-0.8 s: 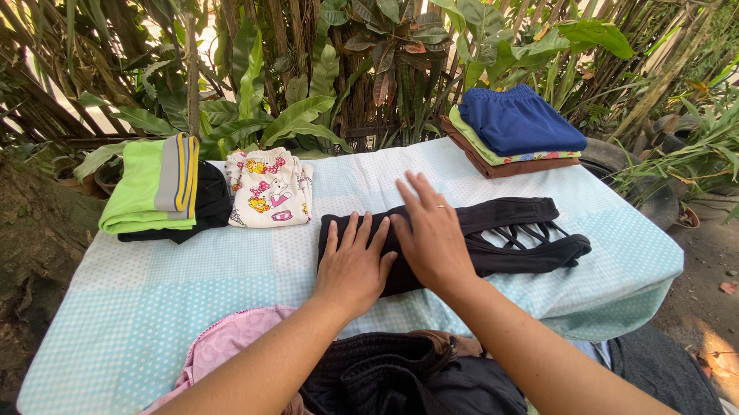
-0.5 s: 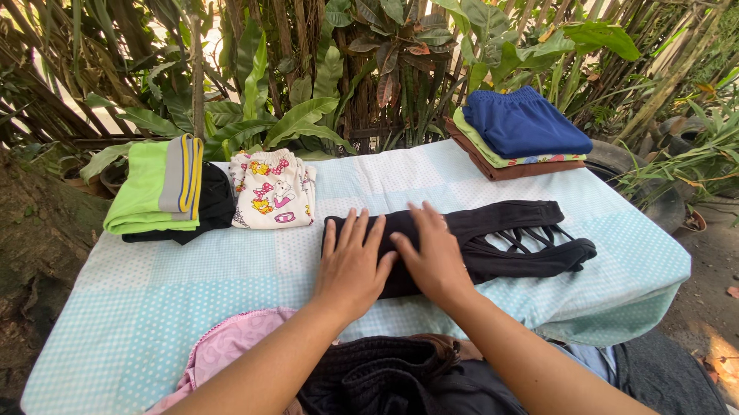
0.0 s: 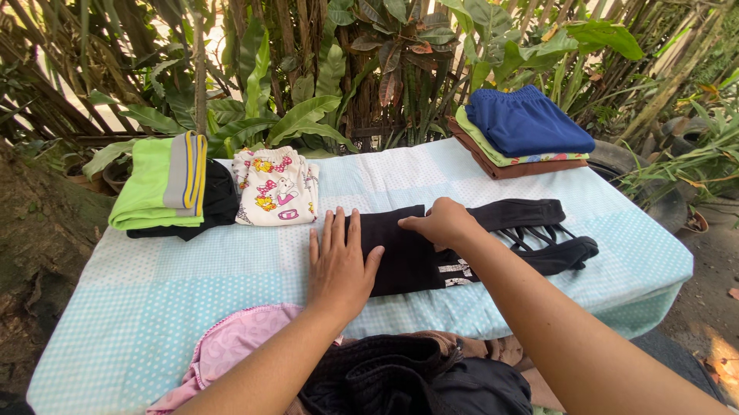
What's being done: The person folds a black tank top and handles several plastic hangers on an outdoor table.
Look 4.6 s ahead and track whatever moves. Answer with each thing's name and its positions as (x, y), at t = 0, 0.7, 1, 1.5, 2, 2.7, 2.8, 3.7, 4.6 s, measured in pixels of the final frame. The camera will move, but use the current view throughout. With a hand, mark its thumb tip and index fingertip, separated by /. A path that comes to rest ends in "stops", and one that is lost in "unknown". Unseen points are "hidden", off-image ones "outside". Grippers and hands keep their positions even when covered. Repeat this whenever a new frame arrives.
black tank top: (457, 247) (457, 245) (462, 243) (452, 248) (455, 250) (401, 237) (392, 242) (454, 246) (449, 246)
left hand: (381, 248)/(353, 211) (414, 241)/(396, 196) (409, 260)/(395, 218) (344, 211)/(350, 206) (349, 218)/(333, 201) (318, 157)/(287, 134) (333, 150)/(303, 126) (447, 207)/(448, 193) (422, 205)/(402, 196)
right hand: (402, 226)/(433, 231) (430, 224)/(440, 187) (401, 243)/(409, 206) (430, 206)/(436, 180) (453, 207)/(446, 182) (365, 214)/(361, 200) (370, 204)/(355, 206) (499, 222)/(498, 238) (503, 223)/(515, 206)

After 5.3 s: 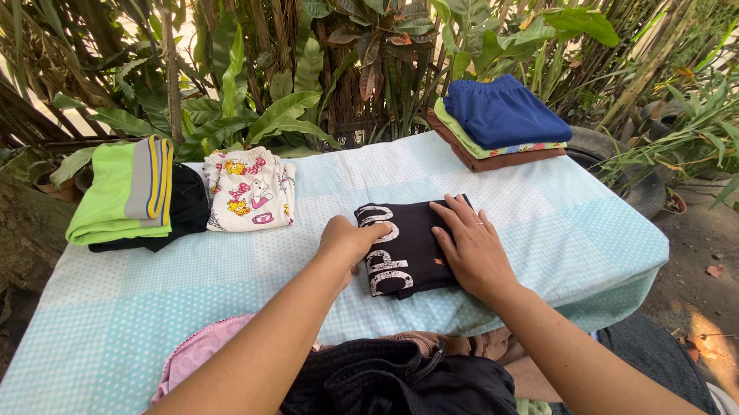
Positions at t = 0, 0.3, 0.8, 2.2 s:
black tank top: (416, 247) (416, 240) (358, 173) (254, 179)
left hand: (389, 228)/(361, 233) (399, 216)/(397, 221) (387, 229)/(385, 196) (230, 194)/(215, 192)
right hand: (436, 233)/(435, 209) (435, 230)/(440, 236) (394, 157)/(369, 179) (285, 200)/(293, 183)

